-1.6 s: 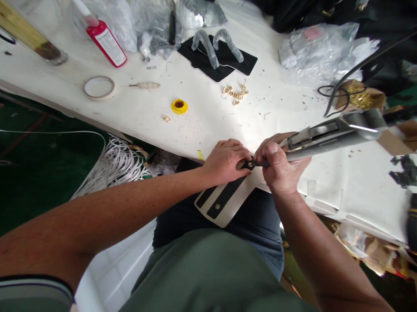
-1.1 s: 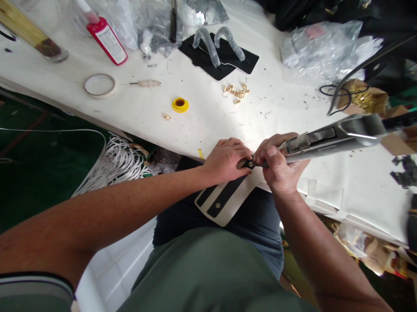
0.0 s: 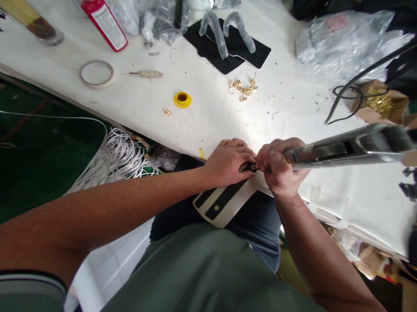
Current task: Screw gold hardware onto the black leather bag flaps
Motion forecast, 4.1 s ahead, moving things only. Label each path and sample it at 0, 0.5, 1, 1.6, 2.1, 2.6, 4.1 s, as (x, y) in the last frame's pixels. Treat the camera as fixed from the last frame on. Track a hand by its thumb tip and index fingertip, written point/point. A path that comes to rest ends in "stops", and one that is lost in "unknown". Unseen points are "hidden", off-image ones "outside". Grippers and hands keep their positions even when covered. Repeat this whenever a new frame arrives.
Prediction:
grey electric screwdriver: (332, 152) (304, 136) (290, 146) (292, 153) stops
black leather flap with handle and beige back: (227, 194) (225, 194) (227, 191) (247, 204) (240, 219) (233, 214) (245, 208)
left hand: (253, 173)/(253, 166) (250, 173)/(251, 165) (249, 173)/(250, 163) (257, 190)/(251, 162) (242, 191)/(243, 181) (235, 172)/(245, 172) (246, 207)/(242, 206)
right hand: (269, 152)/(274, 160) (273, 149)/(272, 162) (298, 159)/(302, 150) (246, 216)/(245, 197) (259, 217)/(262, 209) (267, 215)/(272, 196) (249, 246)/(245, 238)

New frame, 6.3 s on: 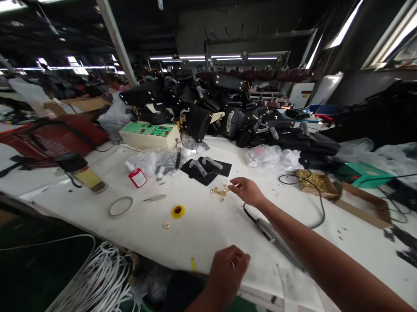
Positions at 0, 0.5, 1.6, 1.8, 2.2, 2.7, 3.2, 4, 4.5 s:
black leather flap with handle and beige back: (216, 166) (212, 167) outside outside outside outside outside outside outside
gold ring fitting: (166, 225) (166, 225) (167, 230) (168, 230) (162, 249) outside outside outside outside
left hand: (248, 256)/(245, 269) (248, 264)/(248, 267) outside/(151, 301) outside/(146, 307) outside/(137, 309) outside outside outside outside
right hand: (231, 185)/(231, 183) (214, 164)/(215, 163) (167, 234)/(168, 230) (167, 230)/(169, 229) (158, 255)/(163, 251) outside outside outside outside

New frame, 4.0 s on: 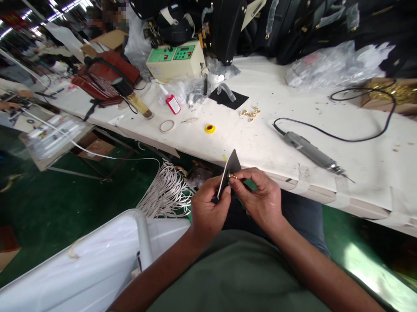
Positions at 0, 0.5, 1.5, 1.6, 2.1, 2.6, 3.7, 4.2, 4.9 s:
black leather flap with handle and beige back: (229, 176) (230, 176) (262, 179) (261, 175) (251, 179) (252, 182) (255, 193) (257, 191) (264, 178)
left hand: (227, 189)/(231, 181) (225, 196)/(233, 172) (260, 169)/(254, 161) (259, 167)/(253, 161) (258, 164)/(255, 160) (260, 163)/(258, 159) (262, 171)/(263, 162) (261, 166)/(263, 160) (261, 167)/(260, 159)
right hand: (234, 178)/(233, 182) (225, 195)/(229, 172) (265, 171)/(265, 174) (265, 170)/(263, 171) (261, 162)/(268, 168) (263, 161)/(272, 165) (264, 166)/(267, 167) (274, 161)/(275, 158) outside

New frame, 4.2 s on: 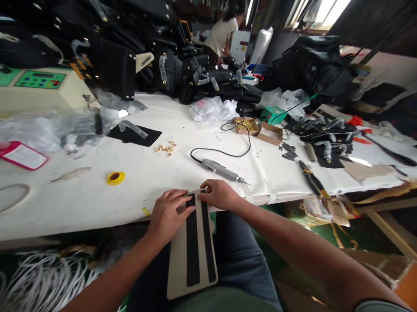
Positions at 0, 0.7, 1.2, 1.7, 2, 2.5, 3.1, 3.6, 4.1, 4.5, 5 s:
black leather flap with handle and beige back: (192, 244) (192, 225) (193, 223) (191, 224) (191, 225) (191, 226) (191, 226) (191, 226) (191, 228) stops
right hand: (200, 197)/(201, 192) (287, 164)/(285, 163) (278, 156)/(277, 157) (259, 150)/(261, 153) (259, 150)/(261, 152) (273, 149)/(273, 153) (267, 157)/(266, 159) (276, 158)/(275, 158) (265, 154)/(265, 156) (257, 156)/(258, 159) (257, 156)/(259, 158)

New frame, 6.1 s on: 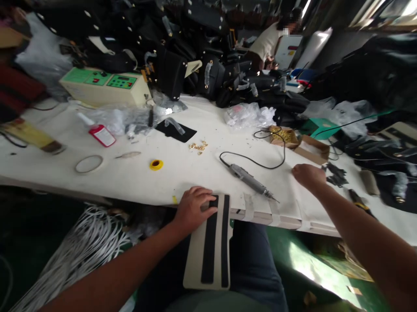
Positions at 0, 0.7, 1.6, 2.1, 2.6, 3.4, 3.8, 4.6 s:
grey electric screwdriver: (249, 180) (249, 180) (249, 180) (249, 180) (249, 180) (248, 172) (232, 177) (230, 181)
right hand: (294, 172)/(293, 175) (220, 206)/(221, 211) (215, 206)/(217, 207) (214, 205)/(218, 206) (216, 203)/(215, 207) (246, 177)/(238, 177) (210, 182)/(222, 188) (204, 189)/(214, 194)

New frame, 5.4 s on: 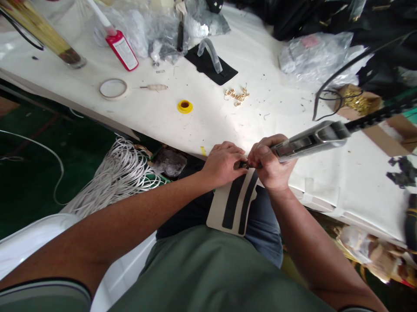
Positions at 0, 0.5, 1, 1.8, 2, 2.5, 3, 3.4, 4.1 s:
grey electric screwdriver: (303, 144) (292, 148) (286, 132) (282, 149) stops
black leather flap with handle and beige back: (232, 198) (232, 197) (234, 195) (240, 189) (236, 193) (239, 195) (231, 187) (235, 189) (232, 186)
small gold screw: (244, 165) (244, 165) (244, 165) (236, 187) (233, 194) (226, 213) (224, 205) (230, 205) (227, 205)
left hand: (246, 170)/(245, 165) (246, 169)/(245, 162) (244, 171)/(246, 160) (248, 176)/(239, 165) (221, 175)/(213, 162) (214, 189)/(213, 174) (237, 172)/(243, 165) (239, 169)/(246, 163) (239, 164)/(242, 159)
right hand: (258, 145)/(261, 152) (252, 150)/(257, 155) (282, 135)/(279, 142) (252, 212)/(254, 196) (262, 212)/(252, 199) (256, 172)/(256, 176) (239, 151)/(241, 146) (280, 160)/(276, 155) (366, 162)/(364, 160)

